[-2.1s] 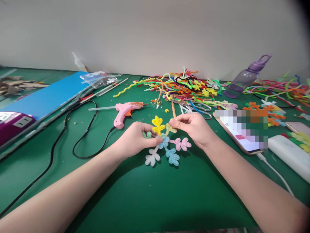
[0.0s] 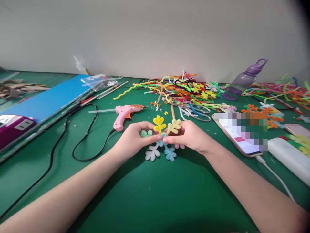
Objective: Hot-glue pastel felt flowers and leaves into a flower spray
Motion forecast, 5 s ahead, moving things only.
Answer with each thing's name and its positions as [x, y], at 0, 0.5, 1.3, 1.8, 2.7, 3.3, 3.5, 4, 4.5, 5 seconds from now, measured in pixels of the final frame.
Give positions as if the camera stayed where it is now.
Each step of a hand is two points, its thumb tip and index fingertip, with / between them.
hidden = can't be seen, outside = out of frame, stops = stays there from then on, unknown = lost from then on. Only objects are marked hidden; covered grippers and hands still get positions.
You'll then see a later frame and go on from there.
pastel felt flower spray: [162, 139] [161, 141] [163, 142] [167, 132] [163, 129] [162, 129] [162, 132] [163, 135] stops
left hand: [162, 137]/[158, 134] [162, 134]/[158, 133] [161, 134]/[157, 136] [161, 133]/[158, 135] [159, 128]/[156, 132] [162, 131]/[159, 129] [161, 134]/[157, 132] [165, 141]/[159, 135] [165, 139]/[158, 132] [164, 134]/[159, 130]
right hand: [164, 143]/[166, 138] [162, 142]/[164, 138] [164, 144]/[163, 139] [168, 130]/[170, 128] [165, 128]/[167, 126] [164, 130]/[166, 126] [168, 126]/[166, 124] [164, 137]/[164, 130] [164, 135]/[165, 130] [164, 134]/[165, 129]

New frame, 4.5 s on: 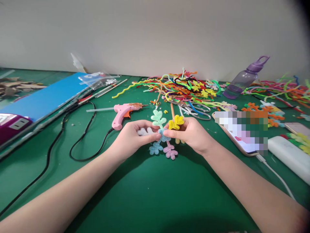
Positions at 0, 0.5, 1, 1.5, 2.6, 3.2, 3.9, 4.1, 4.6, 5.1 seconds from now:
left hand: [164, 138]/[158, 131] [164, 133]/[159, 129] [165, 135]/[160, 133] [161, 134]/[160, 135] [161, 134]/[159, 137] [161, 131]/[160, 135] [162, 129]/[157, 131] [161, 130]/[156, 130] [161, 134]/[158, 136] [159, 134]/[159, 135]
right hand: [164, 134]/[165, 129] [164, 133]/[164, 127] [163, 131]/[164, 128] [164, 132]/[164, 126] [162, 131]/[162, 129] [161, 129]/[161, 129] [162, 139]/[164, 129] [162, 134]/[165, 122] [163, 132]/[164, 129] [164, 128]/[165, 128]

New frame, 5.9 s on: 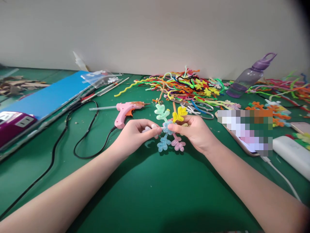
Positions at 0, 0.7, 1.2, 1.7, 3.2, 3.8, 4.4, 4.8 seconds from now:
pastel felt flower spray: [168, 128] [165, 136] stops
left hand: [164, 130]/[159, 132] [159, 128]/[158, 120] [170, 154]/[161, 124] [166, 150]/[160, 121] [160, 141]/[166, 138] [160, 141]/[166, 139] [160, 135]/[161, 132] [165, 136]/[163, 134]
right hand: [168, 129]/[169, 124] [182, 117]/[177, 109] [169, 152]/[164, 121] [178, 133]/[175, 116] [172, 131]/[171, 135] [171, 132]/[174, 136] [173, 130]/[172, 131] [170, 131]/[171, 136]

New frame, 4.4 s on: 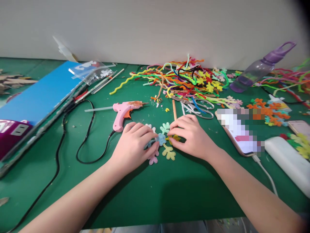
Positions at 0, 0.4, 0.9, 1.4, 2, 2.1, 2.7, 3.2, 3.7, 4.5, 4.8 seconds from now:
left hand: [158, 142]/[159, 138] [163, 142]/[161, 138] [163, 142]/[160, 140] [156, 137]/[160, 132] [155, 138]/[156, 137] [156, 139]/[156, 139] [162, 143]/[165, 141] [163, 142]/[164, 142] [154, 135]/[158, 130] [159, 139]/[159, 137] [156, 139]/[157, 141]
right hand: [171, 136]/[170, 137] [168, 137]/[170, 140] [171, 135]/[170, 139] [177, 132]/[172, 134] [171, 137]/[171, 135] [169, 141]/[170, 138] [170, 138]/[171, 139] [171, 135]/[171, 140] [170, 142]/[174, 145] [173, 136]/[173, 139] [170, 139]/[171, 143]

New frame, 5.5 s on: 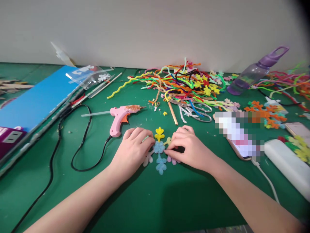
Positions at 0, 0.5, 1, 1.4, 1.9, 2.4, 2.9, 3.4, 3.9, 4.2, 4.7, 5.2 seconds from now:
left hand: [153, 143]/[155, 142] [161, 151]/[163, 148] [161, 150]/[160, 150] [157, 148]/[160, 144] [154, 150]/[153, 151] [154, 148]/[153, 149] [154, 148]/[153, 151] [154, 151]/[153, 147] [151, 149]/[152, 152] [152, 150]/[152, 151] [153, 149]/[153, 150] [155, 148]/[154, 150]
right hand: [166, 150]/[170, 154] [168, 143]/[166, 145] [172, 139]/[168, 144] [170, 143]/[167, 142] [168, 144]/[168, 147] [168, 146]/[169, 148] [168, 145]/[168, 149] [169, 147]/[165, 147] [164, 152]/[158, 152] [165, 150]/[160, 150] [168, 147]/[168, 148] [168, 146]/[168, 150]

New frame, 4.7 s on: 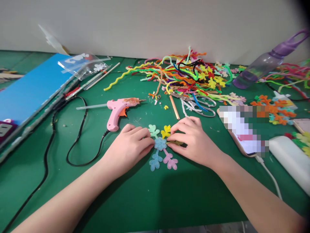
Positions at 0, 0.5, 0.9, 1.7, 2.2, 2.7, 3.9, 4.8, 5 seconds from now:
left hand: [153, 145]/[153, 145] [155, 143]/[154, 146] [153, 140]/[154, 139] [158, 146]/[159, 144] [161, 147]/[163, 147] [161, 147]/[162, 147] [161, 147]/[162, 148] [155, 148]/[151, 148] [153, 145]/[151, 148]

